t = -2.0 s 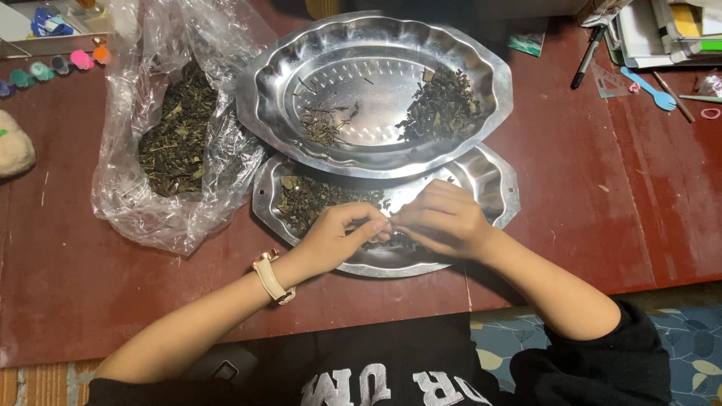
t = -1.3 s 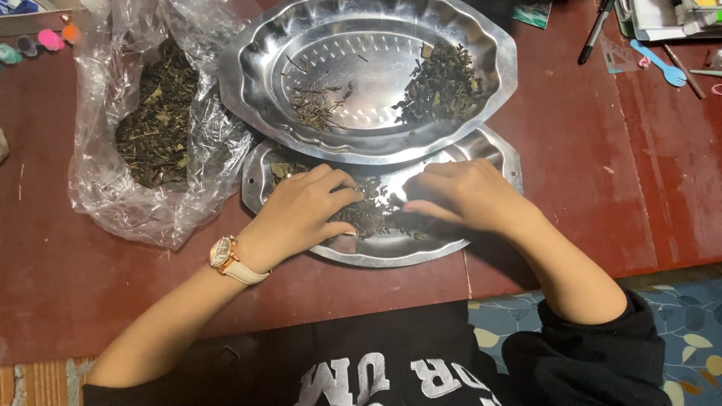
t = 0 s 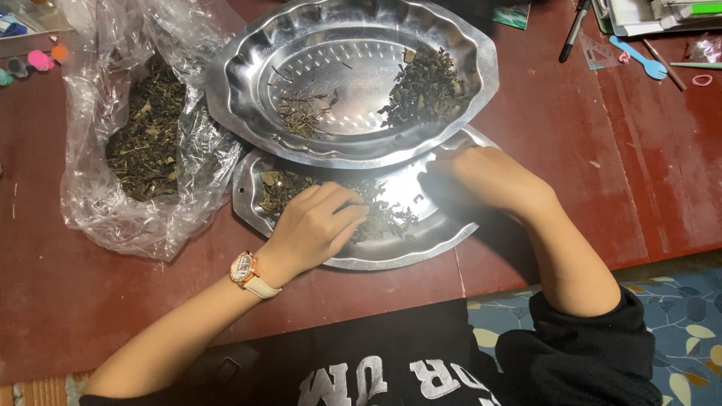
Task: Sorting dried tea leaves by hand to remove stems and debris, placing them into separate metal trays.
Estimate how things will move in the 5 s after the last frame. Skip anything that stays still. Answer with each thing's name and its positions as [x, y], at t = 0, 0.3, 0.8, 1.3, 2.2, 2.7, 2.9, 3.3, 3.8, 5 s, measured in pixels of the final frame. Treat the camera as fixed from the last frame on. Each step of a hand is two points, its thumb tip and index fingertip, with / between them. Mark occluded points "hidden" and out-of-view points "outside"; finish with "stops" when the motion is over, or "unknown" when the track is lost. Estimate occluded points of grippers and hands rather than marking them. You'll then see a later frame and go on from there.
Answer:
left hand: [361, 216]/[361, 216] [365, 219]/[363, 218] [367, 219]/[364, 219] [367, 220]/[364, 218] [366, 220]/[364, 220] [385, 234]/[386, 221] [385, 234]/[382, 223] [381, 229]/[380, 217] [381, 232]/[382, 223] [376, 221]/[379, 222]
right hand: [444, 198]/[429, 186] [443, 203]/[423, 189] [410, 229]/[406, 222] [437, 204]/[410, 185] [412, 203]/[408, 198] [393, 225]/[396, 226] [384, 228]/[388, 228] [394, 213]/[392, 212] [381, 230]/[384, 231] [397, 203]/[394, 181]

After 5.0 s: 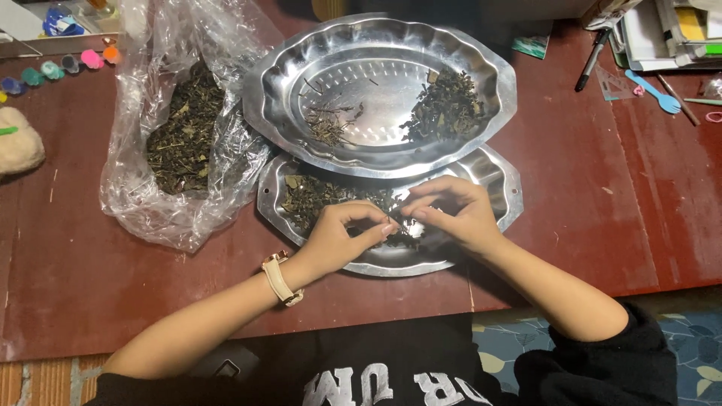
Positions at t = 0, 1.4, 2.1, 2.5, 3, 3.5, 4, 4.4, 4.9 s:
thin dried tea stem: [394, 222] [318, 135] hidden hidden hidden hidden hidden hidden hidden
left hand: [391, 227]/[394, 228] [311, 137]/[314, 135] [327, 149]/[328, 149] [384, 228]/[379, 220] [374, 222]/[372, 222] [377, 220]/[373, 223] [375, 220]/[373, 224] [376, 217]/[379, 219] [377, 222]/[378, 226]
right hand: [412, 210]/[411, 189] [414, 192]/[409, 186] [388, 238]/[392, 207] [398, 219]/[395, 210] [400, 211]/[387, 212] [411, 189]/[405, 183] [465, 131]/[460, 114] [443, 158]/[438, 157] [433, 155]/[442, 147]

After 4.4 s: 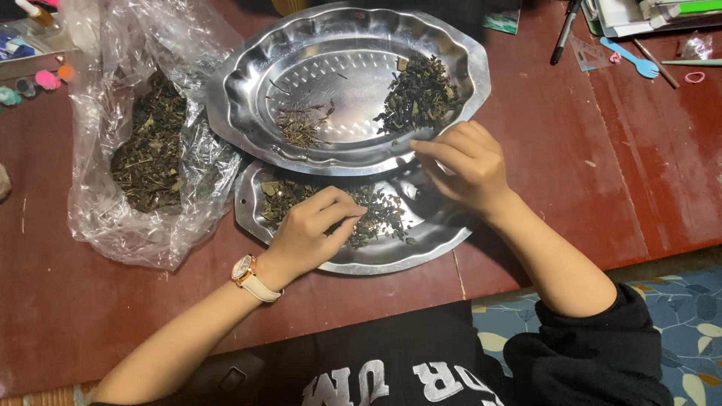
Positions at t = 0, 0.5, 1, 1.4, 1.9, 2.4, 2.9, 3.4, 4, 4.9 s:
small dark tea leaf: hidden hidden hidden hidden hidden hidden [369, 231] [367, 218] [387, 189] hidden
left hand: [358, 215]/[362, 216] [360, 220]/[361, 224] [361, 221]/[362, 224] [361, 222]/[361, 226] [362, 225]/[362, 227] [362, 221]/[368, 222] [369, 231]/[368, 215] [365, 228]/[363, 205] [361, 219]/[370, 193] [361, 229]/[357, 228]
right hand: [419, 148]/[414, 148] [410, 146]/[419, 137] [407, 157]/[416, 136] [414, 150]/[420, 129] [400, 176]/[399, 141] [394, 210]/[401, 209] [370, 239]/[368, 228] [372, 223]/[370, 216] [391, 191]/[395, 184] [385, 218]/[391, 216]

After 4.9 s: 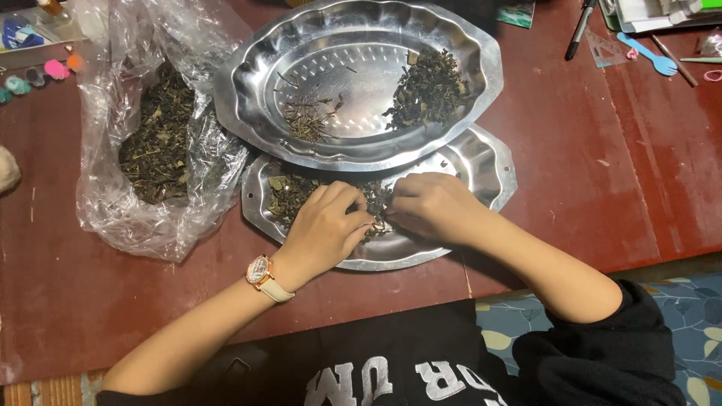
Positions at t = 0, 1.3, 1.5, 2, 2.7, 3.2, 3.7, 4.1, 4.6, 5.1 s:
thin dried tea stem: hidden hidden [375, 223] [382, 216] [296, 129] hidden hidden hidden hidden hidden
left hand: [367, 225]/[364, 224] [368, 222]/[368, 220] [368, 223]/[370, 220] [372, 218]/[377, 206] [291, 135]/[291, 127] [286, 147]/[311, 143] [359, 221]/[373, 221] [358, 221]/[361, 227] [357, 218]/[363, 224] [375, 225]/[378, 222]
right hand: [392, 214]/[397, 212] [388, 212]/[385, 211] [393, 213]/[387, 213] [384, 220]/[385, 218] [383, 209]/[385, 201] [397, 218]/[397, 209] [409, 207]/[401, 186] [397, 202]/[396, 196] [396, 206]/[397, 195] [382, 225]/[389, 226]

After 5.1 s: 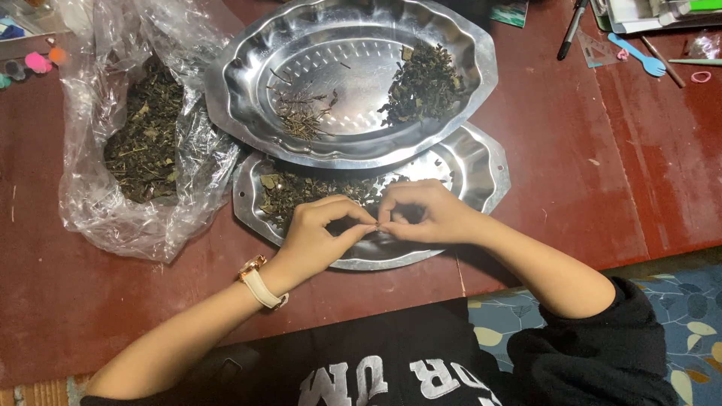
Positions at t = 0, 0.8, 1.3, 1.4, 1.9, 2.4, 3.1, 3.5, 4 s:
left hand: [370, 226]/[374, 222] [294, 141]/[302, 132] [361, 209]/[363, 201] [375, 227]/[373, 219] [325, 169]/[324, 169] [296, 156]/[313, 148] [372, 223]/[371, 224] [371, 223]/[368, 227] [297, 149]/[296, 153]
right hand: [378, 225]/[385, 226] [395, 227]/[393, 217] [387, 215]/[394, 210] [386, 218]/[395, 213] [385, 221]/[390, 216] [395, 223]/[385, 210] [382, 220]/[388, 218] [380, 224]/[390, 222] [394, 202]/[401, 195]

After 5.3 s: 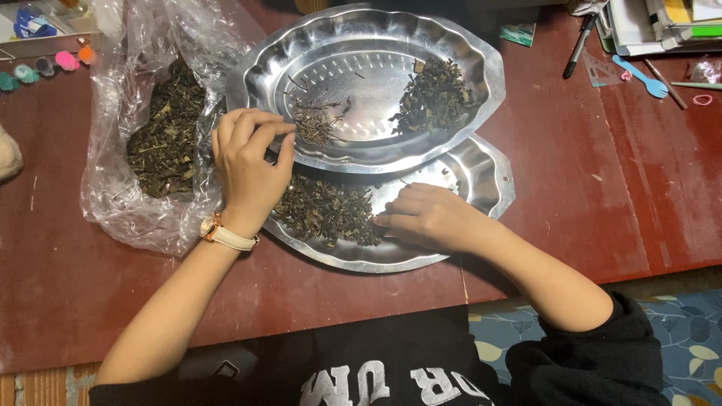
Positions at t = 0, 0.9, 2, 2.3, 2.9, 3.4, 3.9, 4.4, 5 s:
curled dark tea leaf: hidden hidden hidden hidden [378, 217] [377, 218] [377, 219] [381, 220] [454, 90]
left hand: [290, 134]/[291, 133] [371, 234]/[370, 226] [360, 209]/[368, 209] [365, 217]/[372, 214] [370, 220]/[374, 215] [368, 221]/[375, 210] [372, 228]/[374, 207] [375, 229]/[376, 205] [375, 231]/[374, 226]
right hand: [384, 228]/[382, 224] [404, 190]/[399, 184] [391, 231]/[393, 218] [386, 235]/[382, 224] [381, 228]/[386, 225] [386, 224]/[381, 219] [384, 229]/[382, 223] [384, 224]/[382, 218] [460, 90]/[457, 82]

